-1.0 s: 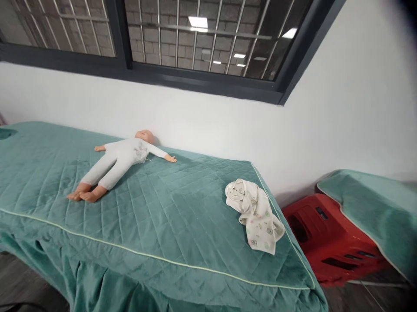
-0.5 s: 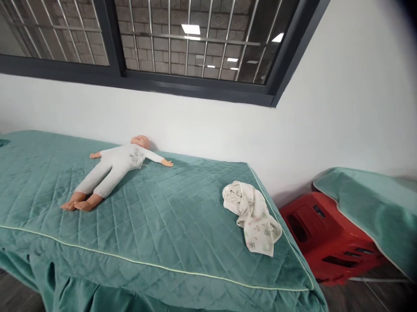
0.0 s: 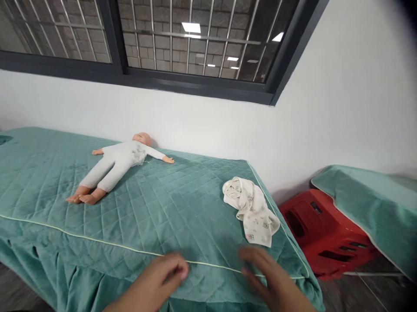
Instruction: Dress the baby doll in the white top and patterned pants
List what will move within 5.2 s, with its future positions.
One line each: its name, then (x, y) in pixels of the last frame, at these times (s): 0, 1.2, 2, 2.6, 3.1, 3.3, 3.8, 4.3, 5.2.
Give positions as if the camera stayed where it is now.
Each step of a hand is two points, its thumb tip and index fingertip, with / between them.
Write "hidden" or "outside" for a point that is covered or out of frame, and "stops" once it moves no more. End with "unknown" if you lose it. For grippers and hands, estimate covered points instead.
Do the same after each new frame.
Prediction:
white baby top: (256, 214) (208, 197) (210, 195) (201, 203) (202, 204) (202, 204) (202, 204) (202, 203) (193, 199)
patterned baby pants: (233, 192) (205, 206) (189, 201) (295, 188) (257, 194) (248, 195) (252, 193) (254, 195) (258, 199)
left hand: (187, 257)/(192, 262) (185, 194)/(186, 189) (179, 190)/(181, 186) (177, 189)/(180, 186) (176, 188)/(181, 186) (176, 188)/(181, 185) (176, 188)/(181, 185) (176, 188)/(181, 185) (213, 165)/(212, 164)
right hand: (246, 266)/(239, 249) (210, 172)/(203, 166) (194, 211)/(197, 211) (301, 186)/(317, 184) unknown

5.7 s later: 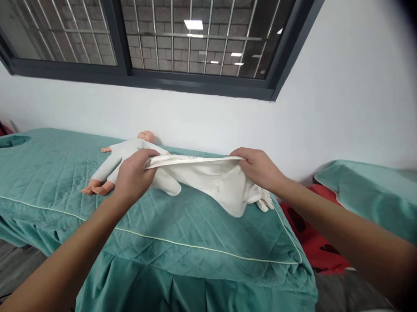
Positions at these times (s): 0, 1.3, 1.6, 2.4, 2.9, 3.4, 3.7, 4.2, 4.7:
white baby top: (208, 178) (192, 194) (192, 188) (196, 178) stops
left hand: (155, 163)/(159, 156) (181, 176)/(176, 167) (182, 171)/(179, 164) (188, 163)/(184, 158) (188, 163)/(184, 158) (187, 162)/(183, 158) stops
right hand: (243, 160)/(229, 159) (198, 184)/(205, 176) (201, 175)/(209, 171) (205, 168)/(209, 164) (205, 167)/(204, 165) (199, 165)/(206, 158) (201, 165)/(207, 159) (202, 165)/(206, 160) (201, 166)/(204, 162)

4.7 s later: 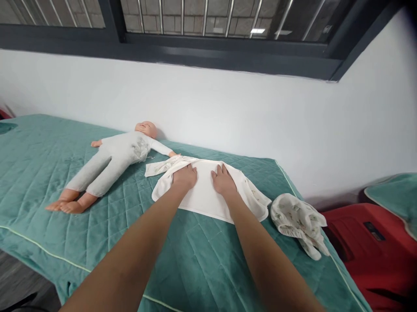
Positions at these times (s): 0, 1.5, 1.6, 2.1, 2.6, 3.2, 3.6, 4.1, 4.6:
left hand: (196, 167)/(189, 164) (198, 179)/(191, 171) unknown
right hand: (213, 172)/(217, 166) (203, 176)/(209, 168) (203, 177)/(209, 168) (207, 198)/(212, 185) (217, 231)/(219, 210) (180, 164)/(183, 159) (183, 162)/(183, 165) (185, 158)/(188, 169) (186, 163)/(188, 166)

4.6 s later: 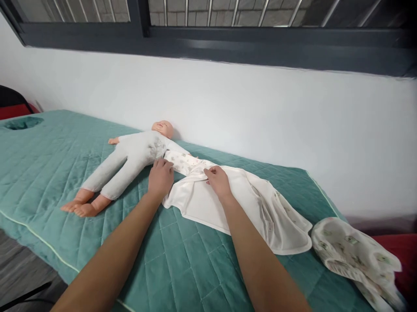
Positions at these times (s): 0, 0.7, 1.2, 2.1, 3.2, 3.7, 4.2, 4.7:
left hand: (171, 167)/(173, 165) (193, 202)/(192, 201) (219, 218)/(222, 216) (197, 203)/(201, 196) (210, 215)/(214, 213) stops
right hand: (205, 169)/(207, 173) (206, 172)/(208, 173) (222, 172)/(216, 163) (221, 170)/(220, 167) (271, 186)/(265, 182) (287, 202)/(288, 205) (290, 190)/(287, 186) (278, 190)/(275, 185)

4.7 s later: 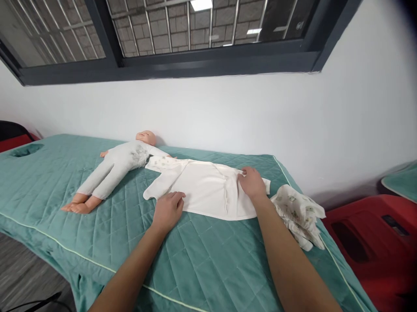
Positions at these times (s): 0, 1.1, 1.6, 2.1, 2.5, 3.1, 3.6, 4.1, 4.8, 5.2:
baby doll: (125, 159) (125, 159) (115, 150) (101, 137) (156, 156) (197, 172) stops
white baby top: (206, 190) (205, 191) (205, 191) (205, 191) (205, 191) (205, 191) (200, 191) (195, 193) (193, 192) (192, 190)
left hand: (179, 198)/(185, 197) (141, 175)/(143, 168) unknown
right hand: (240, 173)/(240, 170) (212, 154)/(213, 153) unknown

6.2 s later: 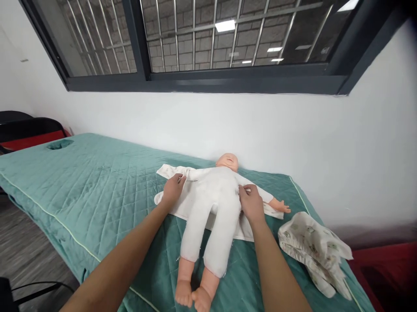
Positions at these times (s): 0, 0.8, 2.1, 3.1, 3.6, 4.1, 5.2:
white baby top: (194, 196) (208, 200) (206, 198) (206, 198) (206, 198) (206, 198) (221, 212)
left hand: (185, 177)/(184, 177) (207, 165)/(207, 167) (170, 206)/(174, 205) (165, 205)/(171, 200) (214, 171)/(213, 172) (245, 190)/(249, 188) (243, 189)/(245, 187)
right hand: (240, 185)/(241, 188) (220, 185)/(223, 184) (226, 182)/(228, 181) (225, 187)/(228, 184) (224, 188)/(223, 188) (222, 191)/(221, 179) (253, 200)/(257, 203)

